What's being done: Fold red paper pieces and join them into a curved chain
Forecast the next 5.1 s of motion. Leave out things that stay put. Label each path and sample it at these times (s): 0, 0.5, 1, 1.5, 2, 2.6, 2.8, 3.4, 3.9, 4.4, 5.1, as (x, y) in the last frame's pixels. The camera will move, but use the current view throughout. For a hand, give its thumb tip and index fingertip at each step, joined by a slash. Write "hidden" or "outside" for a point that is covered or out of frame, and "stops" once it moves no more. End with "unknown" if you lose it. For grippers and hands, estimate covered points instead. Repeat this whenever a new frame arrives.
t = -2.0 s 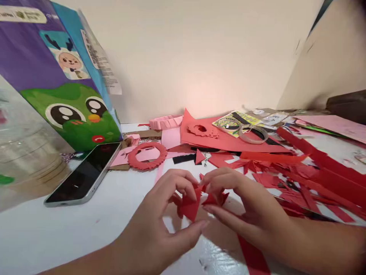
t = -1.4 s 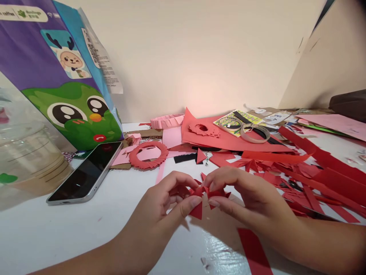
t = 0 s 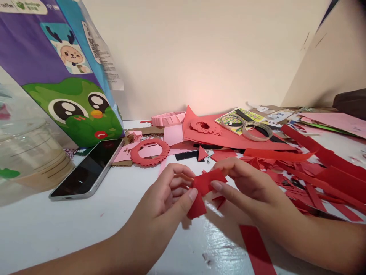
red paper rectangle: (204, 186) (198, 186) (196, 184) (200, 172) (211, 181) (212, 177) (209, 175) (204, 164) (199, 163) (200, 159) (200, 184)
left hand: (196, 184)/(195, 187) (201, 190)/(197, 187) (200, 189)/(195, 185) (193, 181)/(181, 173) (199, 188)/(184, 171) (192, 182)/(177, 170) (190, 177)/(175, 160) (188, 176)/(171, 157) (182, 167)/(172, 160) (181, 163)/(174, 158) (191, 179)/(184, 186)
right hand: (210, 184)/(207, 180) (210, 183)/(210, 170) (210, 182)/(212, 169) (216, 171)/(217, 164) (212, 180)/(214, 167) (205, 184)/(210, 192) (210, 181)/(210, 187) (216, 167)/(218, 182) (210, 169)/(222, 181) (216, 163)/(220, 177) (219, 181)/(221, 195)

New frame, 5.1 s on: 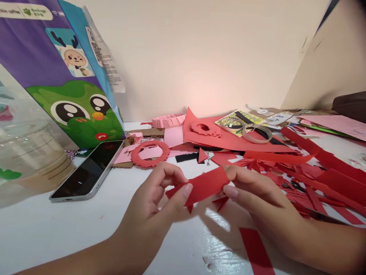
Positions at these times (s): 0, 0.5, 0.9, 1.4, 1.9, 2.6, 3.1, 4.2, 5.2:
red paper rectangle: (200, 186) (208, 196) (201, 194) (200, 195) (203, 198) (205, 199) (207, 197) (203, 199) (203, 203)
left hand: (191, 181)/(185, 188) (197, 191)/(186, 203) (191, 190)/(186, 202) (196, 199)/(186, 202) (207, 211)/(198, 219) (201, 193)/(200, 200) (205, 191)/(206, 196) (203, 193)/(205, 203) (204, 194)/(205, 206)
right hand: (219, 183)/(221, 197) (217, 209)/(226, 216) (214, 212)/(211, 213) (210, 207)/(214, 209) (210, 206)/(212, 206) (211, 197)/(219, 204) (212, 192)/(211, 194) (206, 195)/(205, 196) (205, 198)/(205, 199)

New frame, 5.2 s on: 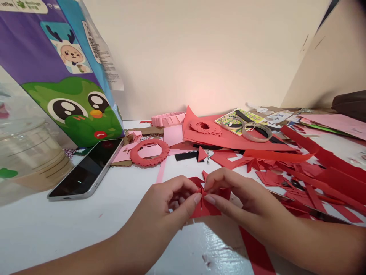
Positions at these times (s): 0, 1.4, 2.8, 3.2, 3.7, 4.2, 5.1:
red paper rectangle: (202, 202) (203, 197) (202, 204) (202, 211) (205, 213) (205, 213) (204, 209)
left hand: (204, 192)/(204, 205) (207, 195)/(203, 208) (205, 203)/(205, 215) (203, 210)/(205, 223) (207, 210)/(201, 227) (206, 207)/(202, 222) (205, 206)/(198, 224)
right hand: (205, 196)/(205, 198) (205, 198)/(205, 177) (202, 199)/(203, 198) (202, 201)/(205, 213) (207, 191)/(212, 211) (204, 195)/(212, 213) (202, 205)/(225, 223)

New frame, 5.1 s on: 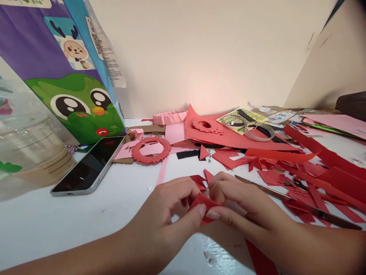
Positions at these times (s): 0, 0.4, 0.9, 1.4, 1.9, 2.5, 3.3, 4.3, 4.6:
red paper rectangle: (206, 205) (210, 215) (219, 222) (217, 206) (209, 186) (205, 189) (203, 191) (202, 205) (199, 204)
left hand: (208, 203)/(200, 220) (216, 218)/(210, 234) (213, 210)/(202, 240) (207, 195)/(205, 236) (208, 198)/(201, 255) (204, 186)/(211, 208) (207, 186)/(206, 202) (197, 185)/(199, 213) (198, 182)/(200, 209)
right hand: (205, 202)/(227, 220) (201, 213)/(221, 225) (210, 198)/(228, 226) (211, 186)/(224, 208) (216, 182)/(227, 193) (213, 202)/(203, 207) (208, 193)/(216, 206) (210, 196)/(192, 185) (216, 192)/(192, 184)

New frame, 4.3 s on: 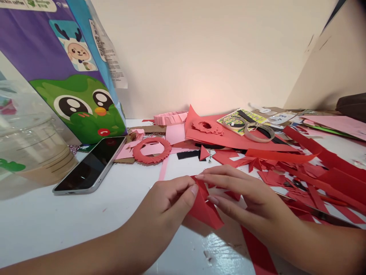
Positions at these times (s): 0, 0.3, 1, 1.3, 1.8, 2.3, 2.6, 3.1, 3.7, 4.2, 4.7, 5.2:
red paper rectangle: (202, 204) (200, 204) (194, 206) (193, 209) (198, 215) (206, 224) (209, 216) (211, 196) (210, 195) (212, 196) (213, 198) (210, 181)
left hand: (198, 185)/(199, 212) (199, 182)/(200, 209) (195, 179)/(193, 207) (195, 181)/(191, 207) (199, 188)/(199, 216) (207, 211)/(200, 238) (204, 207)/(209, 226) (204, 194)/(209, 207) (198, 190)/(199, 194) (196, 194)/(198, 202) (212, 198)/(199, 205) (205, 187)/(200, 192)
right hand: (210, 195)/(192, 185) (216, 192)/(192, 183) (220, 196)/(189, 185) (221, 198)/(191, 188) (219, 191)/(204, 190) (217, 213)/(219, 227) (217, 206)/(217, 218) (213, 193)/(205, 193) (211, 197)/(202, 196) (207, 197)/(201, 189) (208, 205)/(203, 200) (210, 185)/(227, 204)

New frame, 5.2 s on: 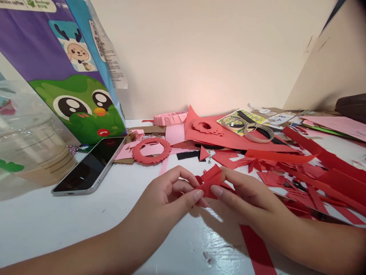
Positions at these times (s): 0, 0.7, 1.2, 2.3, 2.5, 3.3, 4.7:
red paper rectangle: (210, 182) (216, 180) (216, 182) (223, 193) (225, 199) (204, 192) (211, 194)
left hand: (204, 188)/(199, 193) (207, 187)/(203, 199) (208, 195)/(201, 209) (210, 203)/(203, 223) (210, 212)/(207, 229) (216, 203)/(203, 210) (202, 198)/(199, 215)
right hand: (209, 186)/(227, 205) (207, 183)/(209, 199) (205, 188)/(206, 197) (206, 195)/(212, 210) (207, 200)/(217, 217) (207, 191)/(224, 212) (211, 175)/(221, 193)

